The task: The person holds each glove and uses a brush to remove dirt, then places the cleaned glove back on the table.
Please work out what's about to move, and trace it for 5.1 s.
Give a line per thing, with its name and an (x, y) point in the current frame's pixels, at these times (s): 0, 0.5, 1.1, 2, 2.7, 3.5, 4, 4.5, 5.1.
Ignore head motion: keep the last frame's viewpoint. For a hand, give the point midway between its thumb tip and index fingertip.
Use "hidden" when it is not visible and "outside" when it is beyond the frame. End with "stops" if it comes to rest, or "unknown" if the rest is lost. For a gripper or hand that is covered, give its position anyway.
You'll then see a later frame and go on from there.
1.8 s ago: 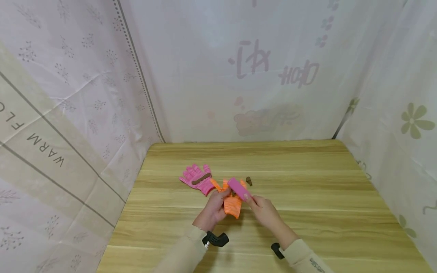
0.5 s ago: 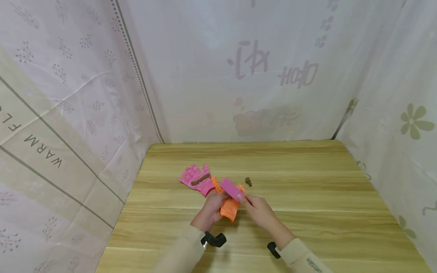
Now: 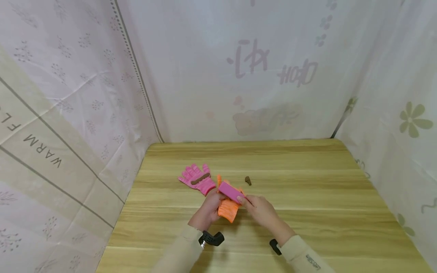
orange knit glove: (229, 204) (228, 202) (227, 198) (230, 202) (227, 199) (225, 198) (228, 200) (223, 196) (227, 196)
pink brush: (234, 194) (238, 193) (245, 190) (235, 193) (241, 192) (241, 187) (235, 192) (243, 191) (243, 188)
left hand: (240, 189) (236, 188) (235, 185) (239, 186) (235, 184) (234, 183) (236, 186) (228, 182) (233, 184)
right hand: (249, 204) (252, 202) (259, 200) (249, 204) (256, 202) (256, 200) (250, 203) (258, 202) (258, 200)

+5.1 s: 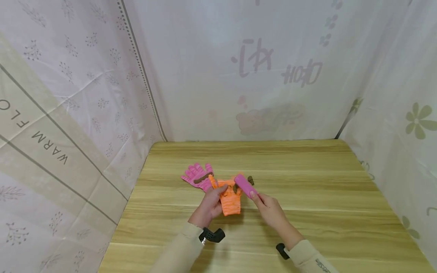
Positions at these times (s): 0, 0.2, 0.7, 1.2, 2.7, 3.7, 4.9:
pink brush: (246, 187) (246, 186) (237, 191) (242, 191) (244, 189) (236, 191) (246, 187)
right hand: (261, 199) (260, 198) (253, 202) (257, 202) (260, 201) (252, 202) (261, 198)

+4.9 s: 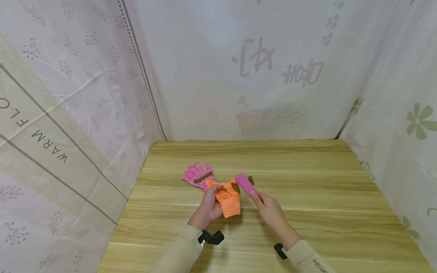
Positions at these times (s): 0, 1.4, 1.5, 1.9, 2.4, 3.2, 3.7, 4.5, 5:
orange knit glove: (228, 197) (230, 197) (231, 197) (234, 195) (233, 193) (227, 179) (234, 169) (235, 173) (234, 173)
pink brush: (247, 187) (245, 185) (245, 185) (251, 183) (257, 181) (260, 186) (262, 187) stops
small brown dirt clump: (236, 187) (240, 188) (241, 188) (246, 188) (244, 192) (242, 198) stops
left hand: (234, 184) (236, 185) (237, 185) (239, 184) (236, 184) (232, 173) (237, 167) (236, 169) (231, 176)
right hand: (261, 198) (259, 197) (260, 197) (263, 195) (270, 194) (272, 199) (273, 199) (277, 200) (276, 201)

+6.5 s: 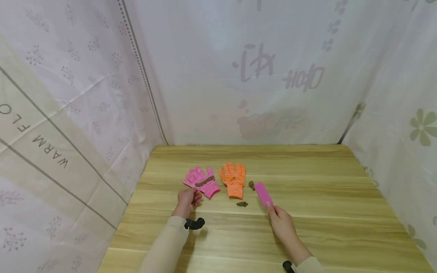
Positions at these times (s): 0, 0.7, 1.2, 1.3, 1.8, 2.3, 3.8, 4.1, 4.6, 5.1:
pink knit glove: (202, 181) (200, 192) (212, 198) (215, 200) (225, 196) (237, 203) (237, 207) (236, 207) (235, 205) (232, 204)
pink brush: (264, 195) (261, 197) (258, 198) (256, 197) (249, 195) (242, 192) (238, 193) (237, 194) stops
left hand: (205, 189) (201, 189) (210, 190) (215, 189) (225, 186) (239, 190) (243, 193) (241, 194) (238, 194) (237, 194)
right hand: (275, 209) (274, 210) (269, 211) (268, 211) (261, 208) (254, 202) (250, 205) (251, 206) (250, 202) (252, 210)

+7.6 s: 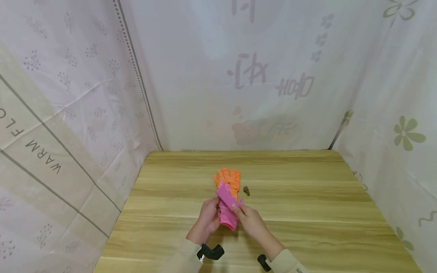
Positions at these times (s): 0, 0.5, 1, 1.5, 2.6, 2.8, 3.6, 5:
pink brush: (228, 199) (232, 199) (231, 194) (232, 198) (238, 190) (237, 189) (235, 197) (231, 192)
left hand: (230, 196) (236, 197) (236, 195) (236, 197) (232, 189) (232, 189) (233, 191) (239, 194)
right hand: (240, 209) (242, 208) (243, 205) (244, 209) (251, 204) (247, 200) (246, 206) (243, 204)

